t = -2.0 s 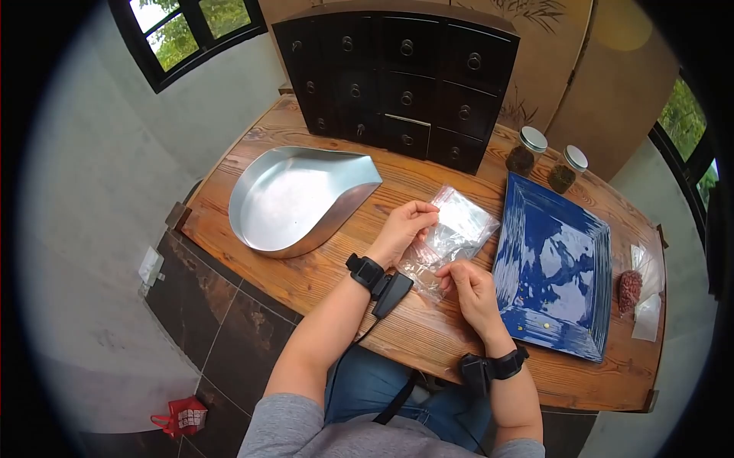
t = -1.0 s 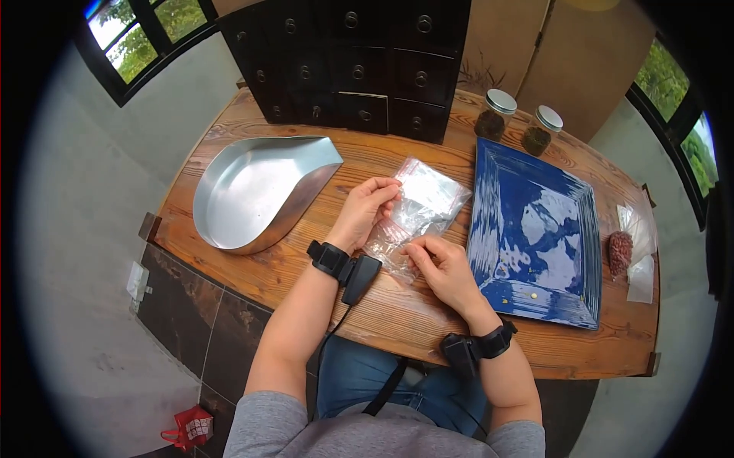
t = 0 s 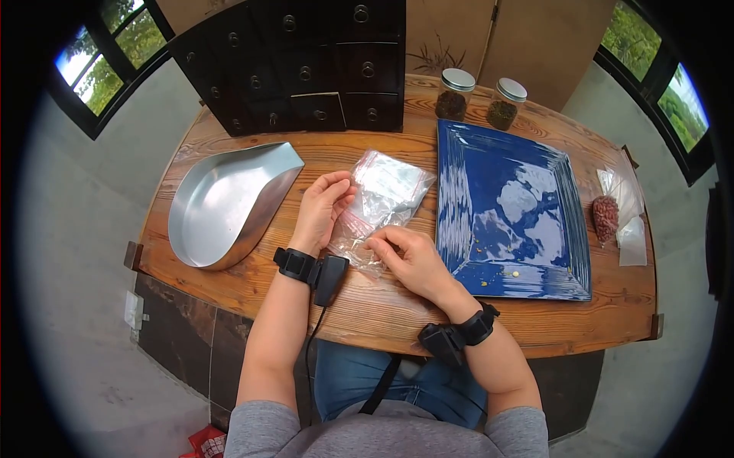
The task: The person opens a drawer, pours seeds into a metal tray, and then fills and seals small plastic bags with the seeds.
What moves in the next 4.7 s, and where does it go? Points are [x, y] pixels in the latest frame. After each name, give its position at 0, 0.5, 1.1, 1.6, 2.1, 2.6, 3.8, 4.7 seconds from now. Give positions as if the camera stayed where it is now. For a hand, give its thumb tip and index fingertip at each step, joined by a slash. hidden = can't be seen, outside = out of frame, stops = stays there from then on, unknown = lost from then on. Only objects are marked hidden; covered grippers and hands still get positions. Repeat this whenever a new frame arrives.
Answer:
stack of clear plastic bags: [381, 206] [378, 206] [361, 191] stops
left hand: [344, 181]/[348, 175] [342, 182]/[349, 176] [328, 176]/[329, 166] [331, 177]/[332, 167] [332, 177]/[334, 169] [334, 178]/[336, 171] unknown

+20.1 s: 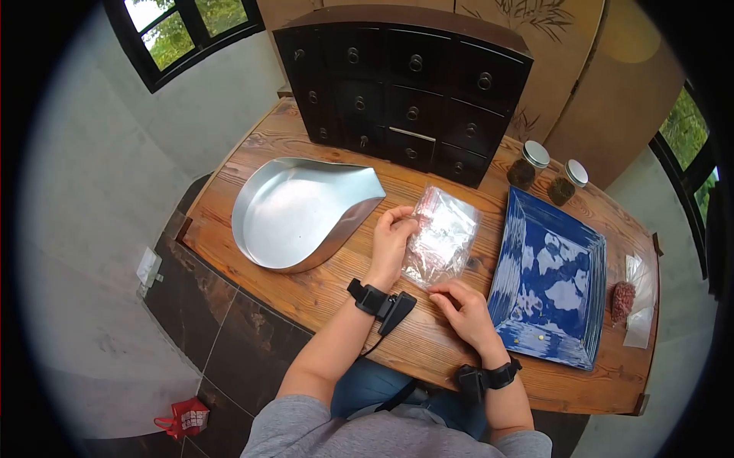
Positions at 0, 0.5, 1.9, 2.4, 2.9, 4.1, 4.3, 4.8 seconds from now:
small wooden drawer with black front: [360, 103] [360, 103] [353, 104] [349, 104] [345, 109] [336, 118] [333, 119] [332, 123]
pile of brown seeds: hidden hidden hidden [351, 96] [350, 99] [342, 109] [339, 110] [335, 117]
left hand: [416, 220]/[414, 209] [362, 126]/[361, 124] [343, 108]/[350, 111] [334, 125]/[339, 124] [326, 119]/[331, 121] [316, 122]/[307, 121] [311, 124]/[304, 122] [311, 135]/[303, 131]
right hand: [436, 297]/[434, 289] [410, 279]/[409, 273] [396, 279]/[394, 274] [393, 280]/[392, 275] [392, 280]/[390, 275] [391, 281]/[390, 276] [392, 280]/[390, 275] [396, 270]/[395, 265]

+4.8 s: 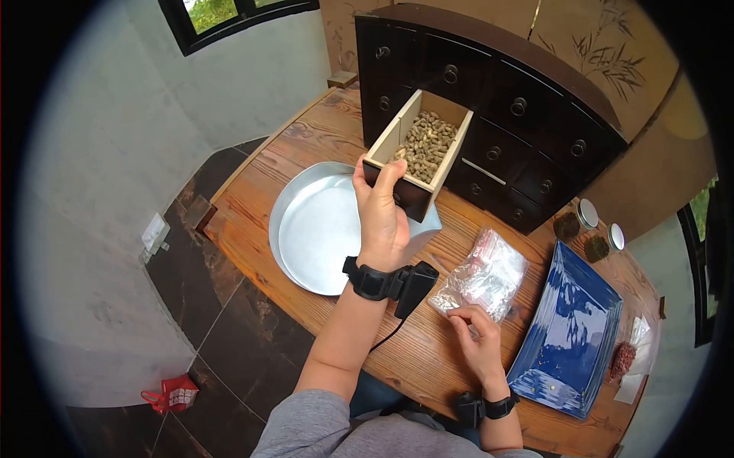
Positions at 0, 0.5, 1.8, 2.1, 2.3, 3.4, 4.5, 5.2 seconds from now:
small wooden drawer with black front: [421, 151] [418, 148] [417, 151] [413, 156] [416, 161] [395, 207] [339, 221] [323, 210]
pile of brown seeds: [427, 145] [424, 142] [420, 144] [417, 151] [419, 160] [396, 209] [321, 233] [307, 253]
left hand: [398, 162]/[382, 150] [399, 156]/[379, 148] [367, 149]/[382, 149] [360, 156]/[376, 154] [359, 171]/[378, 165] [349, 225]/[349, 198] [296, 205]/[321, 202] [289, 211]/[309, 206]
right hand: [453, 320]/[452, 315] [462, 297]/[461, 289] [460, 256]/[461, 240] [461, 257]/[463, 241] [458, 259]/[462, 241] [449, 211]/[446, 192] [348, 224]/[362, 189] [340, 248]/[330, 214]

